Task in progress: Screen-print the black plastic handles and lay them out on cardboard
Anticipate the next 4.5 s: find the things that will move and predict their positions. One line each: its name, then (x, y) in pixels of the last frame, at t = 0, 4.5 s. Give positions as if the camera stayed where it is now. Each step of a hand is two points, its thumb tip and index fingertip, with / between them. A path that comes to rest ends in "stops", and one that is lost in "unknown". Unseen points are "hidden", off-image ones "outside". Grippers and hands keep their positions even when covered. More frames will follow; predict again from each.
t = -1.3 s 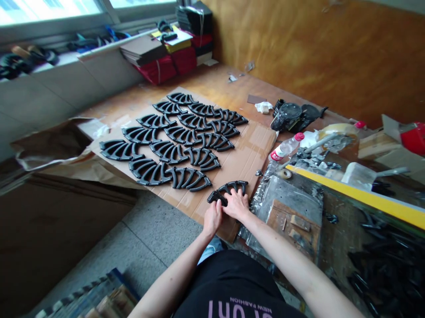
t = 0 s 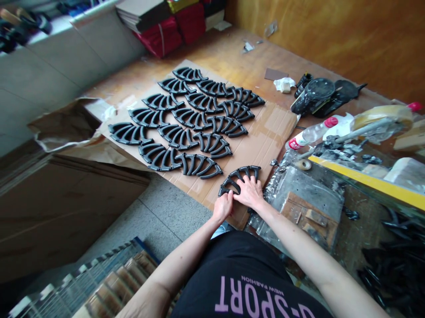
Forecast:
fan-shaped bunch of black handles: (239, 178) (304, 126)

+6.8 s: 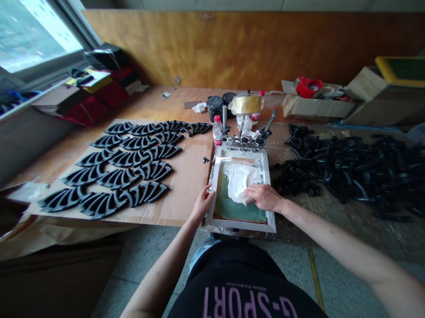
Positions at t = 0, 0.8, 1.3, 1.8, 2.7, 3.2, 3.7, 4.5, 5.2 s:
screen-printing frame with yellow edge: (241, 188) (253, 175) (261, 137) (261, 137) (246, 189) (255, 169) (251, 185) (240, 189) (262, 157)
ink-covered squeegee: (244, 192) (247, 146) (247, 146) (247, 146) (247, 146) (247, 146) (247, 146) (243, 186) (249, 136)
black plastic handle: hidden hidden (223, 196) (216, 192) (200, 182) stops
black plastic handle: hidden hidden hidden (297, 188) hidden hidden hidden hidden (245, 188)
left hand: (215, 192)/(212, 186) (196, 159)/(211, 160) (229, 193)/(235, 203) unknown
right hand: (250, 196)/(245, 198) (278, 153)/(275, 156) (244, 195)/(243, 196) (294, 188)/(298, 184) (267, 180)/(267, 176) (228, 210)/(225, 190) (284, 171)/(280, 168) (249, 191)/(244, 192) (271, 165)/(272, 169)

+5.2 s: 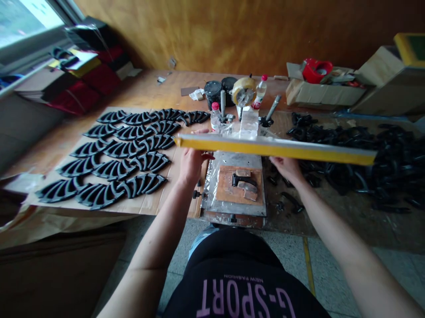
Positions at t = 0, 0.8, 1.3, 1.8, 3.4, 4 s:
screen-printing frame with yellow edge: (262, 148) (273, 126) (273, 126) (247, 180) (277, 123) (277, 129)
black plastic handle: (244, 180) (214, 178) (192, 176) stops
black plastic handle: hidden (287, 194) (242, 179) hidden (241, 179) hidden
right hand: (272, 156)/(272, 161) (292, 196)/(285, 190) (249, 181)/(240, 178) (273, 167)/(269, 166) (254, 175)/(258, 175) (280, 178)/(273, 178)

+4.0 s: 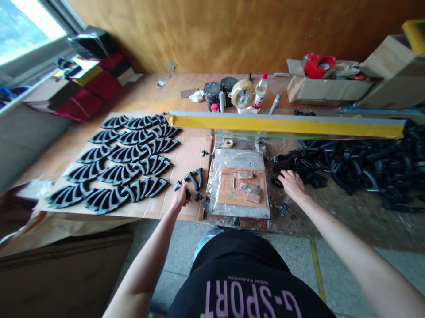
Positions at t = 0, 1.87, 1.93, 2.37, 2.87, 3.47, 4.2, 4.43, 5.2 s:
screen-printing frame with yellow edge: (279, 129) (252, 175) (251, 181) (241, 182) (241, 182) (257, 158) (274, 128) (274, 128) (245, 184)
ink-covered squeegee: (244, 142) (244, 142) (244, 142) (239, 164) (240, 189) (244, 132) stops
black plastic handle: (278, 182) hidden hidden hidden hidden (244, 183) (178, 191) stops

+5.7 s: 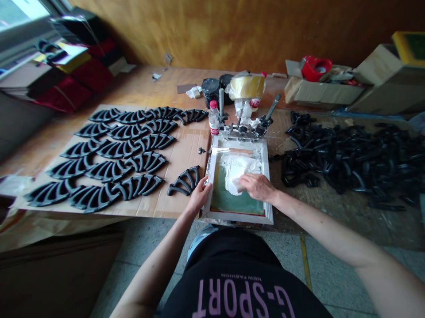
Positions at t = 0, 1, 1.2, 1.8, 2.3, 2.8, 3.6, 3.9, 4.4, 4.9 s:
screen-printing frame with yellow edge: (238, 181) (267, 144) (268, 131) (279, 125) (279, 125) (248, 177) (238, 181) (238, 182) (274, 137) (282, 122)
ink-covered squeegee: (240, 183) (253, 117) (253, 117) (253, 117) (253, 117) (253, 117) (238, 181) (241, 171) (247, 118) hidden
black plastic handle: hidden (243, 181) (240, 180) (171, 203) (172, 199) (173, 195) stops
black plastic handle: hidden hidden hidden (289, 179) (239, 182) hidden hidden hidden (242, 180) (205, 193)
left hand: (211, 183)/(209, 177) (194, 131)/(205, 132) (194, 130)/(206, 131) (176, 195)/(185, 200) (186, 173)/(189, 181) (195, 163)/(206, 163) (211, 185)/(209, 180) (211, 185)/(208, 178) (191, 127)/(206, 130) (209, 190)/(217, 193)
right hand: (246, 182)/(241, 184) (254, 171)/(259, 172) (246, 181)/(250, 180) (293, 182)/(289, 183) (243, 182)/(245, 181) unknown

